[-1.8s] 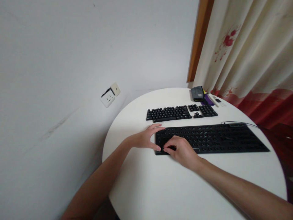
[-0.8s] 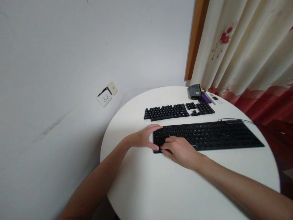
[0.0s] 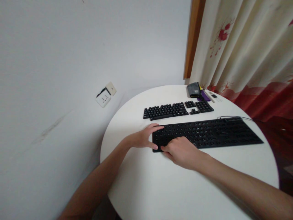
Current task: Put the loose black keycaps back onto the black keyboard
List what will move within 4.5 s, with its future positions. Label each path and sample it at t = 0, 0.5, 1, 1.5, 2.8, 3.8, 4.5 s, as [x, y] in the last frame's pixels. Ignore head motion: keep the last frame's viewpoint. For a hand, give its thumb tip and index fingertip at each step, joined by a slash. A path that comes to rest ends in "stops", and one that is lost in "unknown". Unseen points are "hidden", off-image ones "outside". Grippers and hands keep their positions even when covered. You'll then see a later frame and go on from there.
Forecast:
small black keycap: [147, 117] [147, 117] [147, 117] [149, 118] [165, 131] [166, 143] [166, 147]
left hand: [158, 149]/[164, 127] [161, 141]/[163, 123] [163, 151]/[166, 126] [151, 120]/[152, 116] [164, 134]/[165, 132] [166, 144]/[168, 143] [165, 147]/[167, 147]
right hand: [166, 151]/[167, 153] [174, 130]/[173, 134] [179, 128]/[179, 132] [179, 129]/[180, 133] [172, 131]/[171, 131] [167, 146]/[166, 148] [169, 149]/[167, 153]

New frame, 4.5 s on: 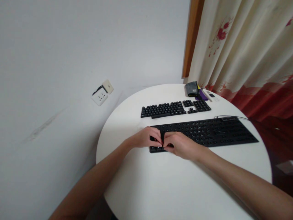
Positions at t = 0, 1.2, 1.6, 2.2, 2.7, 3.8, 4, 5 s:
long black spacebar keycap: [159, 116] [159, 116] [161, 117] [161, 118] [173, 129] [186, 144] stops
left hand: [162, 146]/[164, 146] [154, 121]/[156, 114] [154, 120]/[157, 116] [152, 120]/[154, 119] [164, 131]/[167, 130] [174, 144]/[176, 146] [173, 145]/[176, 146] [173, 150]/[177, 147]
right hand: [166, 148]/[164, 152] [170, 143]/[162, 148] [169, 144]/[162, 148] [172, 136]/[165, 137] [176, 128]/[173, 127] [190, 145]/[186, 144] [189, 145]/[185, 145] [192, 145]/[192, 140]

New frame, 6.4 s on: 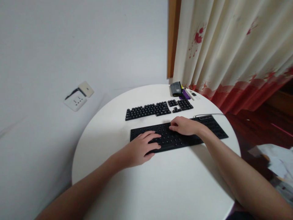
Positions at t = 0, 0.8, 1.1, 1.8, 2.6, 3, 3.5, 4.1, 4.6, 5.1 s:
black keyboard: [179, 135] [167, 139] [165, 140] stops
small black keycap: hidden [159, 115] [159, 115] [159, 115] [158, 120] [155, 123] [157, 133] [162, 146] [163, 147] [163, 148]
small black keycap: hidden [162, 114] [162, 114] [162, 114] [163, 119] [164, 121] [166, 118] [166, 131] [167, 144] [166, 145]
left hand: [153, 153]/[161, 149] [152, 153]/[152, 156] [152, 149]/[154, 151] [153, 122]/[155, 117] [157, 121]/[158, 121] [156, 123]/[156, 123] [156, 135]/[160, 132] [162, 148]/[163, 145] [162, 149]/[165, 147] [162, 150]/[165, 148]
right hand: [170, 128]/[174, 131] [160, 133]/[162, 137] [158, 133]/[159, 136] [163, 120]/[163, 113] [165, 120]/[164, 120] [165, 121]/[164, 120] [168, 119]/[166, 117] [168, 133]/[167, 133] [171, 147]/[168, 147] [171, 148]/[167, 149]

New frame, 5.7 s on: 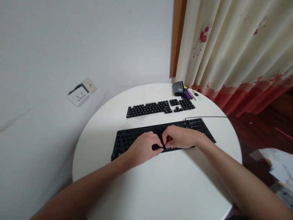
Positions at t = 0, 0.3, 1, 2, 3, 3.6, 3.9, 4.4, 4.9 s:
small black keycap: [166, 112] [166, 112] [166, 112] [166, 112] [157, 120] [153, 123] [152, 125] [162, 135] [176, 147]
small black keycap: [170, 112] [170, 112] [170, 112] [170, 112] [161, 118] [158, 120] [158, 122] [166, 116] [170, 115]
left hand: [163, 150]/[163, 149] [163, 148]/[164, 150] [162, 151]/[162, 152] [163, 148]/[162, 150] [152, 128]/[154, 130] [154, 129]/[156, 125] [152, 127]/[155, 125] [162, 136]/[164, 134] [175, 147]/[176, 147]
right hand: [169, 147]/[165, 149] [168, 148]/[167, 147] [168, 147]/[169, 146] [165, 139]/[167, 138] [154, 126]/[157, 120] [156, 123]/[155, 125] [158, 122]/[157, 125] [167, 118]/[163, 114] [167, 118]/[166, 115]

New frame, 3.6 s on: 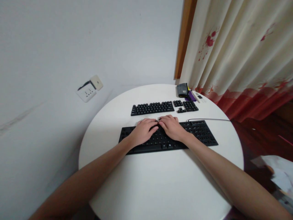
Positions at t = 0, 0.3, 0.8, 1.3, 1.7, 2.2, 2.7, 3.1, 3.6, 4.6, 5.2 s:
small black keycap: [157, 122] [156, 124] [166, 133] [179, 145] stops
small black keycap: [162, 119] [162, 121] [171, 116] [174, 114] [175, 115] [180, 137] [182, 142] [182, 143] [182, 143] [182, 144] [185, 146]
left hand: [157, 128]/[159, 124] [156, 125]/[158, 123] [166, 134]/[168, 132] [178, 146]/[179, 146] [176, 146]/[178, 147] [177, 146]/[178, 145] [177, 146]/[178, 146] [177, 147]/[178, 148] [176, 143]/[178, 144] [177, 147]/[178, 147] [176, 147]/[177, 147]
right hand: [160, 122]/[158, 124] [162, 121]/[161, 124] [170, 118]/[167, 114] [171, 118]/[170, 115] [173, 117]/[170, 116] [182, 140]/[178, 138] [184, 146]/[180, 144] [183, 143]/[181, 145] [185, 144]/[180, 144] [184, 147]/[181, 144] [182, 148]/[182, 137]

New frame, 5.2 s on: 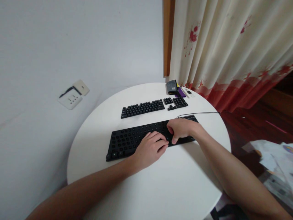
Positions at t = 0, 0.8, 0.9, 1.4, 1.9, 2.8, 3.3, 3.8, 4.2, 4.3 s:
small black keycap: [169, 109] [169, 109] [169, 109] [169, 109] [169, 109] [168, 108] [169, 109] [179, 138] stops
left hand: [167, 145]/[169, 145] [168, 147]/[172, 140] [166, 144]/[170, 140] [163, 142]/[167, 138] [162, 141]/[167, 138] [169, 109]/[169, 107] [169, 110]/[169, 110] [179, 139]/[181, 138] [179, 138]/[181, 139] [179, 139]/[181, 140]
right hand: [173, 145]/[173, 135] [178, 107]/[173, 105] [176, 109]/[171, 105] [173, 112]/[169, 109] [176, 108]/[172, 106] [173, 110]/[171, 107] [173, 112]/[172, 111] stops

